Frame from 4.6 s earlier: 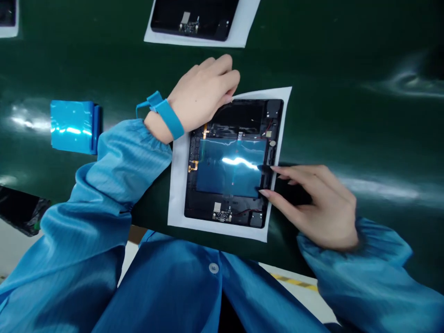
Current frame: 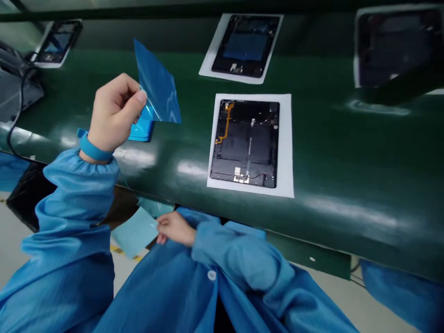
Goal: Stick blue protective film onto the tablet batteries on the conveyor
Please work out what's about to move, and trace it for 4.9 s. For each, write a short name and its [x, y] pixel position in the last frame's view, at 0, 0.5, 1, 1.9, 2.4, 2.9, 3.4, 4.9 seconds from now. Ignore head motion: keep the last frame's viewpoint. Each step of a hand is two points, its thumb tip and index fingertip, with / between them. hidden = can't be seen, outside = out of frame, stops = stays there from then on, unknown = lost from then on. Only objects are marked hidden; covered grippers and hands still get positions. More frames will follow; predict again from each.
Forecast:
blue protective film: [158, 85] [194, 143] [231, 145] [264, 157] [255, 160] [253, 158] [253, 157] [271, 170]
left hand: [155, 98]/[139, 105] [190, 162]/[184, 167] [221, 160]/[227, 137] [227, 181]/[215, 180] [226, 181]/[222, 175] [224, 178]/[221, 173] [224, 178]/[222, 172] [245, 176]/[245, 169]
right hand: [149, 222]/[156, 228] [198, 193]/[193, 179] [238, 165]/[234, 174] [272, 161]/[273, 161] [265, 162]/[264, 160] [261, 160]/[263, 161] [261, 159]/[262, 160] [294, 163]/[289, 162]

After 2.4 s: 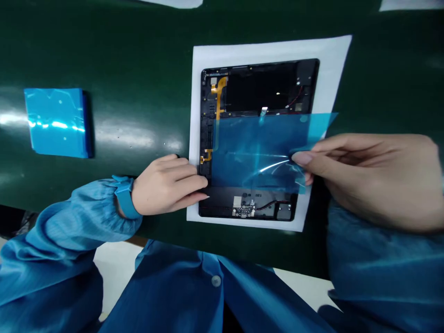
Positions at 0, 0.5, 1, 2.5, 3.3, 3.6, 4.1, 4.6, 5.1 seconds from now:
blue protective film: [264, 152] [259, 149] [260, 147] [299, 170] [399, 288] [332, 258] [353, 260] [377, 249] [376, 252]
left hand: [208, 195]/[203, 184] [206, 190]/[202, 180] [207, 190]/[204, 179] [231, 187]/[236, 170] [288, 215]/[332, 167] [261, 260]/[261, 149] [273, 260]/[270, 146] [278, 265]/[270, 145] [304, 173]/[272, 120]
right hand: [290, 154]/[293, 154] [281, 152]/[290, 155] [281, 150]/[289, 154] [387, 145]/[367, 149] [437, 293]/[366, 235] [289, 242]/[272, 173] [330, 250]/[323, 170] [401, 242]/[374, 166] outside/[427, 256]

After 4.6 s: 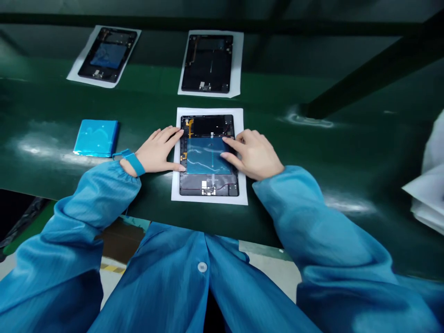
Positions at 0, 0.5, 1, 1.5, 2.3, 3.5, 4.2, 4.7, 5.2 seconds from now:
open black tablet on white sheet: [208, 155] [208, 155] [198, 159] [209, 118] [247, 59] [222, 44] stops
open black tablet on white sheet: [207, 64] [207, 64] [207, 64] [207, 64] [172, 57] [207, 157] [210, 153] stops
blue protective film: [207, 155] [208, 157] [205, 156] [218, 109] [253, 52] [222, 46] stops
blue protective film: hidden hidden hidden hidden hidden [99, 137] [174, 164] [101, 105] [110, 123]
left hand: [186, 170]/[183, 130] [190, 136]/[185, 125] [201, 113]/[199, 115] [186, 42]/[184, 39] [156, 60]/[151, 61] [102, 135]/[99, 141] [171, 169]/[165, 175] [87, 121]/[86, 127] [92, 140]/[90, 147]
right hand: [219, 158]/[219, 141] [234, 174]/[229, 163] [227, 169]/[229, 151] [244, 128]/[242, 143] [244, 86]/[245, 82] [241, 162]/[242, 151] [183, 179]/[180, 173] [149, 237]/[158, 235] unknown

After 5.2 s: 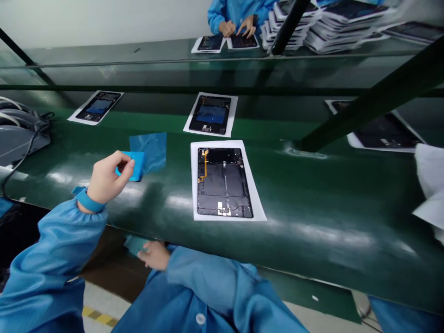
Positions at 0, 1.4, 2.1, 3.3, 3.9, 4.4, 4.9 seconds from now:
blue protective film: [148, 153] [219, 181] [237, 184] [238, 185] [238, 185] [235, 185] [232, 186]
left hand: [134, 164]/[131, 169] [194, 175]/[198, 161] [204, 207]/[203, 200] stops

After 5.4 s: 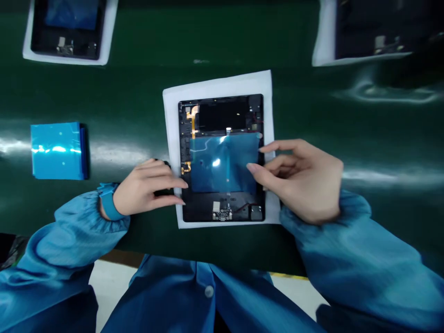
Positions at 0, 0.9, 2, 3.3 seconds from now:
blue protective film: [224, 163] [228, 177] [227, 181] [236, 177]
left hand: [184, 202]/[186, 187] [198, 161]/[208, 128] [185, 179]/[182, 120] [216, 61]/[215, 74]
right hand: [248, 166]/[261, 152] [222, 178]/[218, 162] [219, 168]/[221, 140] [265, 163]/[271, 139]

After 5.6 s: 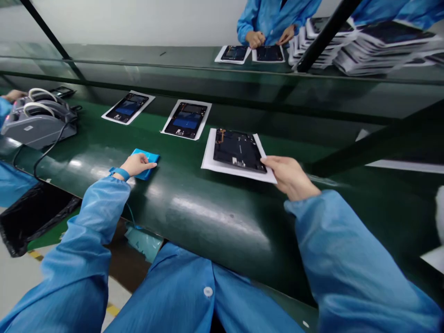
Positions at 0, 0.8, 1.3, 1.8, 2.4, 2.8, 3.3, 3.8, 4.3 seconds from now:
open black tablet on white sheet: [238, 151] [239, 196] stops
blue protective film: [144, 162] [210, 190] [169, 155] [164, 158] [190, 208] [210, 220] [240, 198] [243, 200] [244, 201]
pale blue film backing sheet: hidden hidden [239, 189] [140, 238] hidden hidden hidden hidden hidden
left hand: [155, 165]/[146, 165] [217, 204]/[205, 210] [159, 155]/[150, 164] [151, 159]/[142, 168] [194, 225]/[196, 229] [200, 210]/[199, 211] [210, 201]/[208, 203] stops
right hand: [257, 158]/[259, 161] [199, 216]/[208, 195] [251, 206]/[251, 206] [131, 240]/[139, 250] [195, 229]/[197, 237] [224, 218]/[222, 216] [253, 198]/[258, 199] [252, 200]/[259, 202] [254, 202]/[259, 201]

